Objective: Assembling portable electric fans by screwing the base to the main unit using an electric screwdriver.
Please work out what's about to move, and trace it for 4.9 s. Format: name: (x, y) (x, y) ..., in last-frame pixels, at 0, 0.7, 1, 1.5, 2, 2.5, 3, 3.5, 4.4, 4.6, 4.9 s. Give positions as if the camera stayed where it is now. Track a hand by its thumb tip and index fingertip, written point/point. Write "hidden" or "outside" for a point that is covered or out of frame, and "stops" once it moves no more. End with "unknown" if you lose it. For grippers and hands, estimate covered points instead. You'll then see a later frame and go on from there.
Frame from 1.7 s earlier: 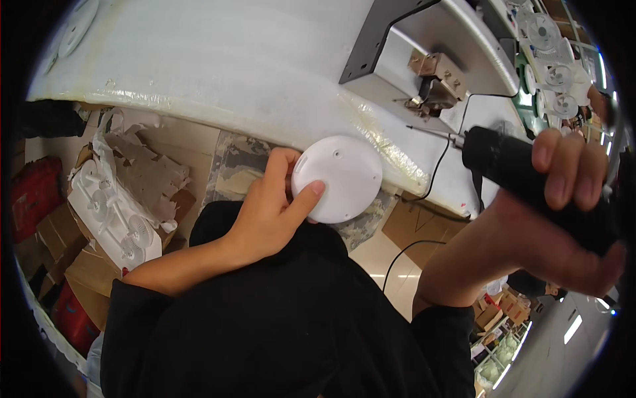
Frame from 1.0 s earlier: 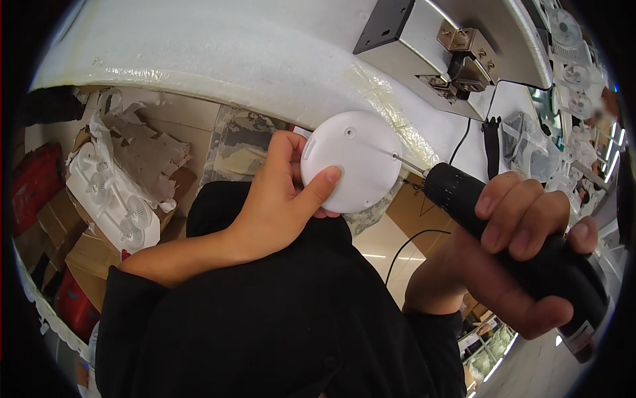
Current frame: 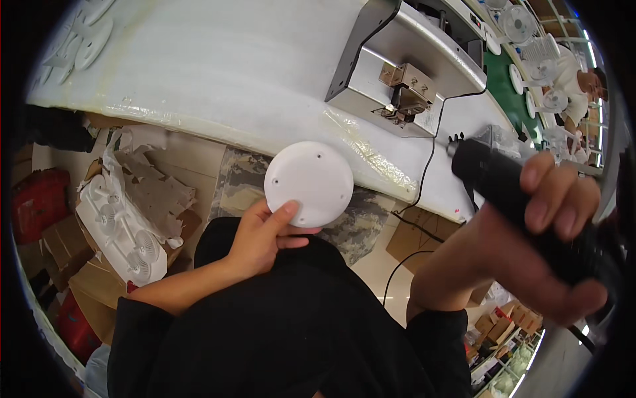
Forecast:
black electric screwdriver: (527, 199) (457, 176) (445, 180) (460, 168) (554, 181) (516, 145) (519, 149) stops
white portable fan: (309, 184) (330, 180) (329, 181) (331, 183) (327, 176) (284, 196) (320, 243) (369, 229) (178, 251) (81, 247) outside
left hand: (294, 203)/(301, 202) (314, 190)/(324, 211) (316, 190)/(324, 210) (314, 192)/(325, 216) (313, 187)/(322, 213) (243, 191)/(247, 252) (301, 250)/(291, 274) (333, 302)/(342, 287) (132, 219)/(135, 224) unknown

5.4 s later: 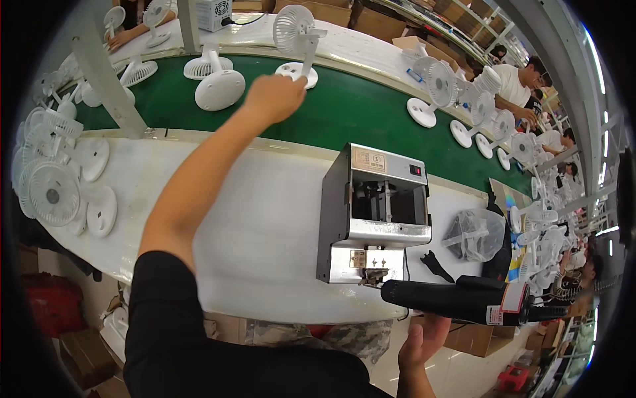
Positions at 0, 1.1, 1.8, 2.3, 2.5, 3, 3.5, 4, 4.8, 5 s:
black electric screwdriver: (457, 300) (474, 312) (444, 302) (462, 320) (519, 255) (454, 314) (432, 316) (394, 347) (419, 367) (457, 318)
white portable fan: (297, 74) outside (327, 333) stops
left hand: (294, 89)/(288, 82) outside/(127, 344) (319, 333)/(313, 307) (320, 338)/(314, 310) (314, 338)/(306, 310) (309, 337)/(307, 311) (310, 337)/(309, 311) (313, 338)/(311, 311) (312, 337)/(303, 310) (317, 342)/(313, 314)
right hand: (413, 331)/(423, 305) (535, 336)/(535, 275) (503, 303)/(489, 272) (532, 355)/(504, 321) (579, 301)/(576, 236) (508, 361)/(501, 313) (491, 352)/(479, 289) (418, 386)/(413, 340) outside/(454, 354) (494, 363)/(522, 283)

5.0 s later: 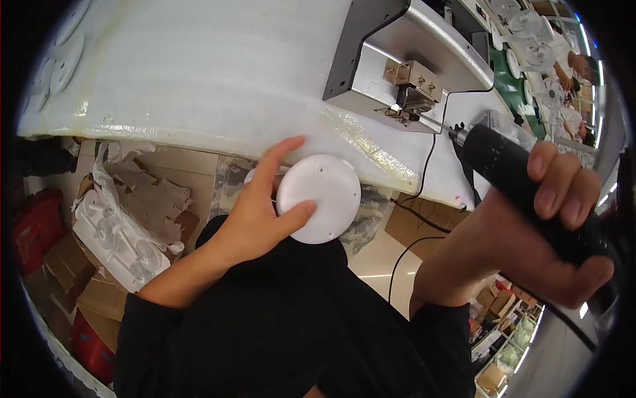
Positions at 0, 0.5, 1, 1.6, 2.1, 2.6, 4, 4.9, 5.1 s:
black electric screwdriver: (542, 194) (477, 196) (436, 206) (446, 229) (536, 168) (471, 180) (531, 208) (554, 187) (575, 110)
white portable fan: (319, 198) (321, 193) (322, 194) (319, 191) (322, 179) (322, 179) (323, 189) (315, 182) (316, 182)
left hand: (307, 200)/(308, 157) (308, 186)/(317, 152) (310, 189)/(313, 148) (303, 231)/(284, 175) (296, 189)/(282, 141) (307, 194)/(302, 141) (305, 206)/(285, 146) (305, 208)/(289, 150) (306, 204)/(290, 150)

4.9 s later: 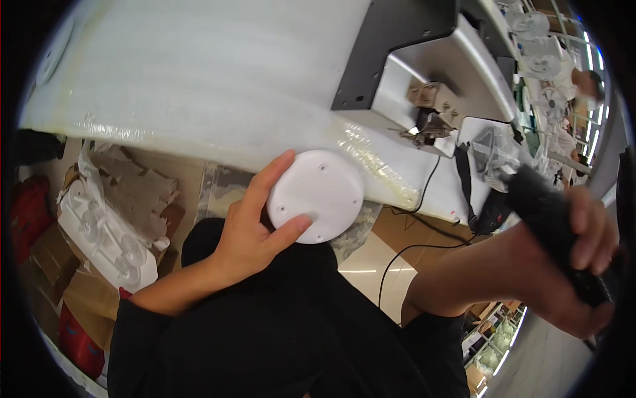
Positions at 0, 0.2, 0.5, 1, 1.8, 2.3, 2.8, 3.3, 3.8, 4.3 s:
black electric screwdriver: (556, 229) (589, 157) (572, 239) (540, 214) (533, 201) (475, 221) (410, 221) (541, 264) (563, 216) (536, 186)
white portable fan: (315, 197) (310, 194) (309, 194) (309, 194) (312, 194) (327, 193) (331, 195) (331, 190) (312, 181) (286, 193)
left hand: (303, 224)/(288, 159) (304, 220)/(288, 159) (300, 220)/(287, 156) (302, 218)/(291, 152) (299, 218)/(290, 153) (304, 219)/(295, 150) (305, 219)/(298, 153) (305, 214)/(299, 148) (281, 208)/(283, 160) (252, 224)/(287, 200)

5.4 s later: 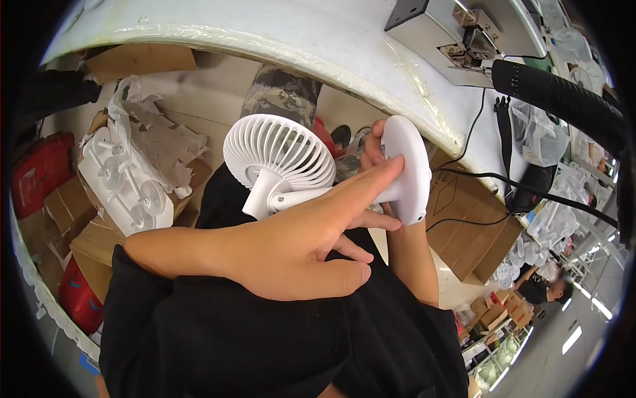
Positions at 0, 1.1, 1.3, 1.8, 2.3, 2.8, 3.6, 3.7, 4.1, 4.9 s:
black electric screwdriver: (566, 99) (566, 99) (566, 99) (566, 99) (566, 99) (595, 118) (597, 105) (591, 95) (590, 93) (594, 101)
white portable fan: (405, 170) (300, 92) (308, 43) hidden hidden hidden hidden hidden hidden hidden
white portable fan: hidden hidden hidden hidden outside outside (368, 130) stops
right hand: (417, 128)/(375, 133) (238, 95)/(238, 13) (264, 57)/outside (441, 167)/(458, 135) (535, 195)/(547, 162) unknown

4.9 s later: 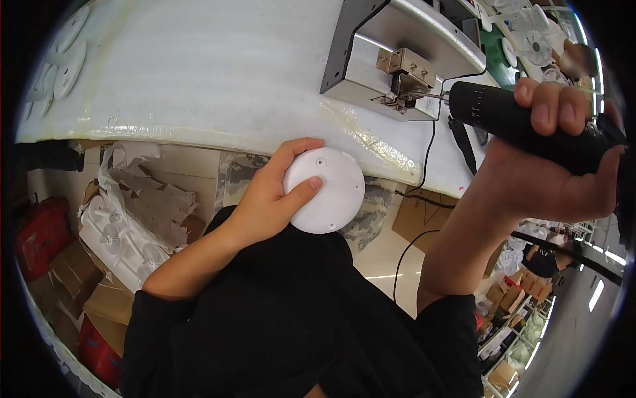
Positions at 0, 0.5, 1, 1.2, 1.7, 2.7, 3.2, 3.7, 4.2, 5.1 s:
black electric screwdriver: (537, 124) (512, 160) (577, 94) (585, 145) (519, 137) (518, 127) (464, 216) (448, 230) (504, 205) (440, 166)
right hand: (602, 141)/(577, 67) (600, 203)/(593, 103) unknown

